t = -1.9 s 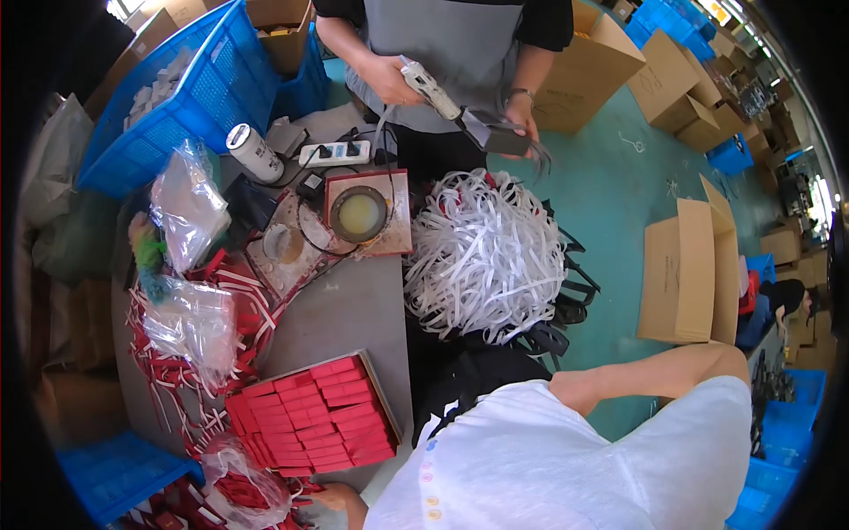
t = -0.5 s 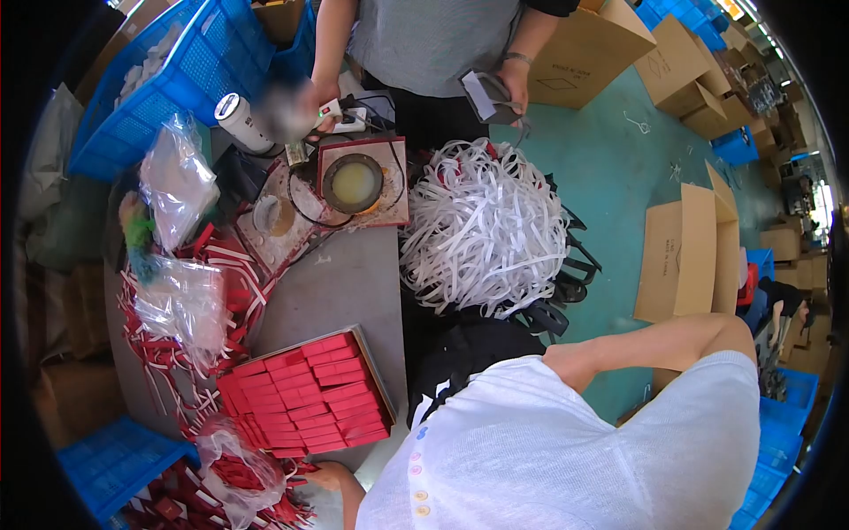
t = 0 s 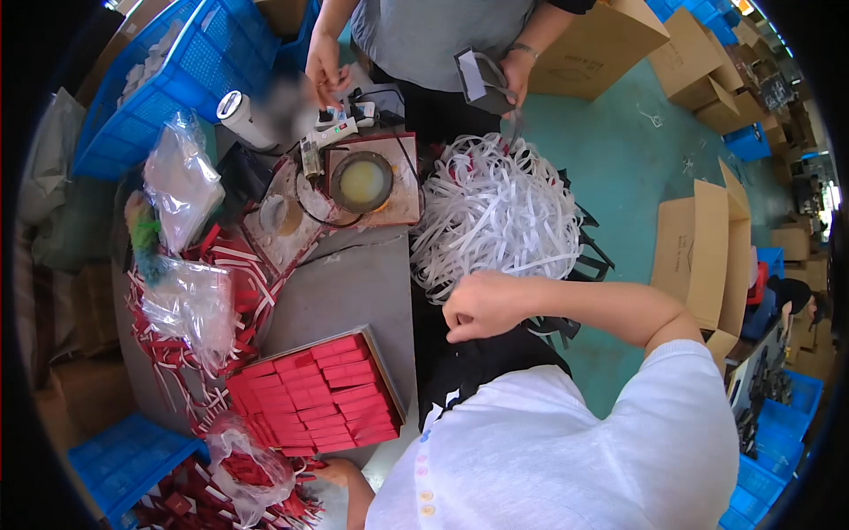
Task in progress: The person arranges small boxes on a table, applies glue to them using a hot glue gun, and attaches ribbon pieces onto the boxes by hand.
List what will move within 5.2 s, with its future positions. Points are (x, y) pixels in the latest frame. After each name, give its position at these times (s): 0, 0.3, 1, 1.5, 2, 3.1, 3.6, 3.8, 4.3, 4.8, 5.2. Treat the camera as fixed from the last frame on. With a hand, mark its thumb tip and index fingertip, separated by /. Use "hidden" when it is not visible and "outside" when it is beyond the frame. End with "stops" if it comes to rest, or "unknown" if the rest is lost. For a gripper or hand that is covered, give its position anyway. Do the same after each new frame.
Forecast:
white hot glue gun: (318, 140) (318, 140) (292, 131) (222, 344) (239, 366) (262, 344) (271, 324) (299, 355) (294, 320) (319, 344) (345, 168)
bunch of red ribbon pieces: (313, 465) (314, 467) (325, 465) (279, 465) (265, 423) (268, 421) (269, 419) (269, 419) (277, 420) (277, 419) (265, 458)
left hand: (325, 459)/(314, 468) (325, 459)/(314, 467) (328, 460)/(324, 466) (277, 457)/(262, 456) (269, 426)/(250, 419) (273, 426)/(252, 414) (274, 426)/(252, 414) (275, 427)/(252, 415) (280, 425)/(260, 412) (281, 425)/(260, 412) (264, 443)/(266, 441)
right hand: (459, 339)/(467, 329) (372, 194)/(374, 194) (306, 142)/(309, 137) (221, 373)/(226, 374) (221, 392)/(240, 397) (233, 397)/(246, 399) (243, 391)/(256, 388) (266, 405)/(248, 396) (246, 392)/(266, 395) (274, 399)/(251, 396) (282, 230)/(281, 245)

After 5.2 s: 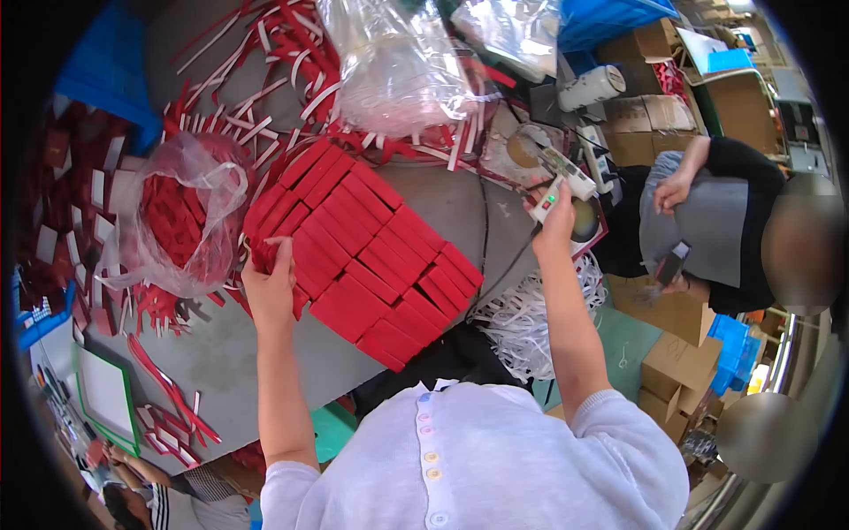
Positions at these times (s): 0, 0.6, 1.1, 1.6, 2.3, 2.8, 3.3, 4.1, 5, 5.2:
white hot glue gun: (564, 179) (554, 172) (579, 166) (579, 166) (579, 166) (579, 166) (579, 166) (579, 166) hidden hidden
bunch of red ribbon pieces: (264, 256) (304, 309) (267, 289) (263, 231) (271, 175) (271, 191) (275, 190) (253, 194) (291, 191) (301, 187)
red ribbon piece: hidden hidden (302, 279) (305, 200) (299, 154) (297, 163) stops
red ribbon piece: hidden hidden hidden hidden hidden hidden hidden (290, 175) (313, 169) (318, 167)
left hand: (289, 243)/(292, 242) (289, 266)/(305, 253) (270, 266)/(292, 244) (291, 215)/(290, 223) (279, 173)/(268, 172) (279, 187)/(270, 177) (282, 187)/(275, 176) (276, 184)/(274, 176) (298, 185)/(287, 193) (302, 190)/(290, 191)
right hand: (570, 181)/(548, 177) (550, 206)/(548, 205) (317, 289)/(318, 274) (319, 194)/(317, 192) (323, 138)/(324, 125) (317, 169)/(306, 157) (321, 166)/(309, 156) (307, 156)/(303, 155) (330, 157)/(331, 146) (332, 151)/(333, 141)

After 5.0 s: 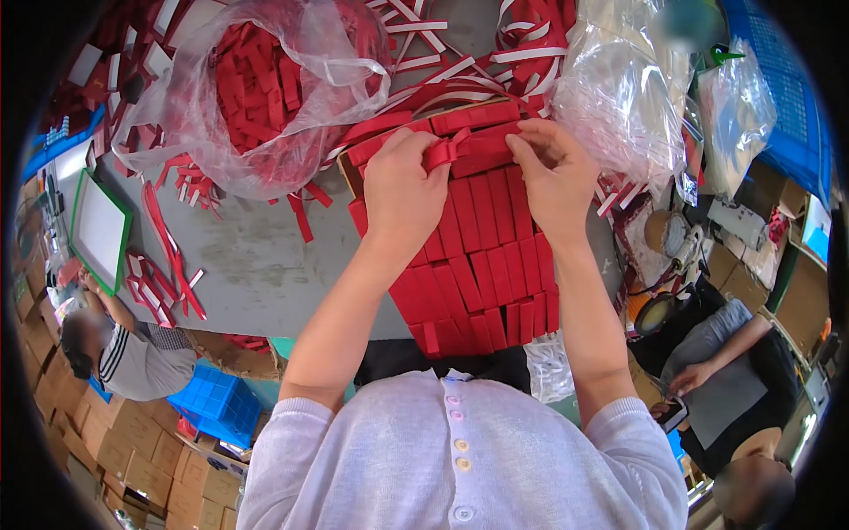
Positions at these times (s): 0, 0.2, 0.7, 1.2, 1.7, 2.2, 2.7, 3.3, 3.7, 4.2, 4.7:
bunch of red ribbon pieces: (444, 151) (456, 149) (380, 147) (384, 154) (436, 190) (419, 236) (452, 185) (370, 163) (362, 173) (339, 183) (265, 223)
red ribbon piece: hidden hidden hidden hidden (468, 184) (485, 192) (490, 170) (491, 163) (488, 160) (488, 169) hidden
left hand: (458, 150)/(437, 149) (456, 153)/(440, 145) (404, 141)/(385, 136) (410, 149)/(393, 144) (454, 193)/(455, 172) (457, 178)/(468, 183) (468, 185)/(459, 175) (394, 153)/(382, 153) (387, 162)/(374, 162) (370, 166)/(356, 169) (288, 200)/(289, 213)
right hand: (515, 141)/(523, 126) (519, 131)/(528, 120) (501, 167)/(497, 146) (508, 159)/(500, 137) (489, 185)/(482, 176) (511, 199)/(507, 184) (520, 166)/(526, 154) (506, 188)/(499, 165) (502, 181)/(500, 162) (505, 163)/(541, 91) (408, 160)/(441, 85)

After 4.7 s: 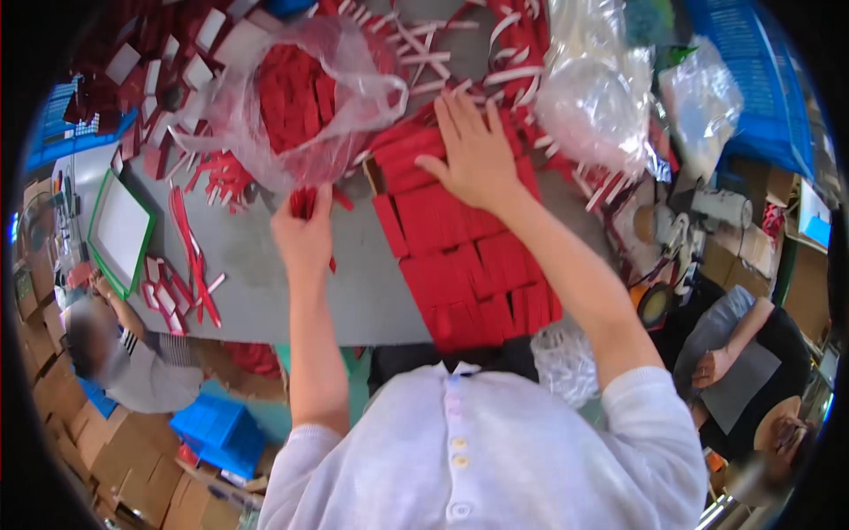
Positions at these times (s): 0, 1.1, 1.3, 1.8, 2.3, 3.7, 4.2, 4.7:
tray of small red boxes: (462, 228) (462, 228) (462, 228) (462, 228) (462, 228) (462, 228) (469, 245) (488, 251)
bunch of red ribbon pieces: (304, 203) (351, 175) (352, 179) (353, 180) (352, 181) (344, 178) (345, 256) (397, 332)
left hand: (326, 183)/(324, 198) (377, 175)/(371, 174) (378, 177)/(372, 180) (377, 176)/(372, 180) (377, 177)/(372, 180) (371, 169)/(365, 152) (362, 224)/(357, 227) (401, 296)/(402, 301)
right hand: (423, 158)/(448, 99) (568, 302)/(584, 286) (557, 281)/(568, 267) (561, 261)/(563, 252) (551, 269)/(554, 252) (589, 321)/(579, 316) (592, 304)/(576, 291) (618, 259)/(607, 250)

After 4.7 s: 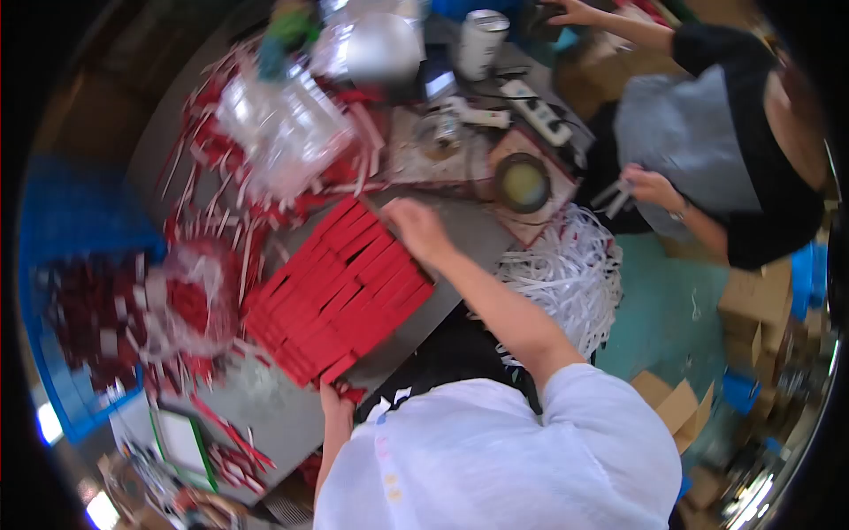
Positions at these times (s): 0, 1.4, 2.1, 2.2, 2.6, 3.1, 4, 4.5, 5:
white hot glue gun: (458, 117) (471, 119) (350, 243) (302, 274) (273, 298) (280, 292) (282, 317) (288, 326) (287, 338)
bunch of red ribbon pieces: (346, 392) (265, 419) (246, 317) (249, 314) (254, 307) (255, 307) (258, 312) (268, 322) (275, 329)
left hand: (328, 366)/(331, 368) (266, 402)/(265, 395) (256, 310)/(249, 306) (257, 308)/(252, 307) (262, 305)/(255, 307) (261, 304)/(254, 307) (267, 309)/(255, 311) (276, 318)/(262, 323) (283, 326)/(269, 331)
right hand: (397, 207)/(393, 210) (494, 137)/(488, 107) (373, 294)/(351, 256) (316, 320)/(304, 282) (280, 304)/(283, 312) (290, 298)/(299, 315) (293, 333)/(305, 327) (305, 336)/(309, 344) (306, 348)/(309, 346)

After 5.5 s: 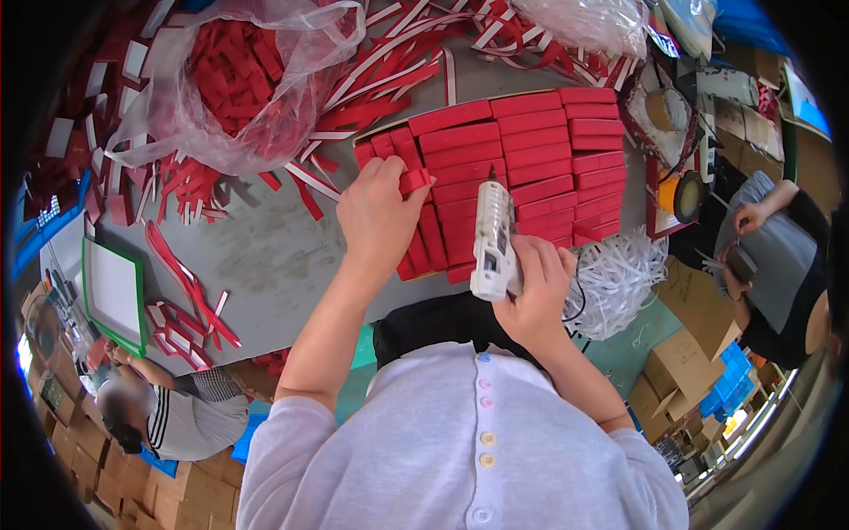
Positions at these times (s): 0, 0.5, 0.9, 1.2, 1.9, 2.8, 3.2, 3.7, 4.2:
white hot glue gun: (495, 241) (536, 239) (615, 231) (709, 166) (748, 214) hidden hidden hidden hidden
bunch of red ribbon pieces: (414, 180) (417, 193) (399, 198) (389, 193) (472, 223) (400, 148) (405, 126) (396, 135) (396, 134)
red ribbon piece: hidden hidden hidden hidden (525, 251) (448, 132) (448, 114) stops
left hand: (435, 184)/(402, 179) (436, 198)/(404, 192) (430, 199)/(400, 191) (437, 194)/(423, 197) (457, 164)/(479, 134) (424, 137)/(410, 136) (418, 121)/(403, 118) (411, 134)/(400, 114) (410, 134)/(400, 116)
right hand: (501, 265)/(514, 240) (527, 259)/(513, 263) (603, 252)/(631, 231) (706, 169)/(687, 161) (564, 255)/(565, 235) (484, 127)/(484, 114) (487, 108)/(494, 94) (469, 142)/(456, 117) (469, 144)/(462, 116)

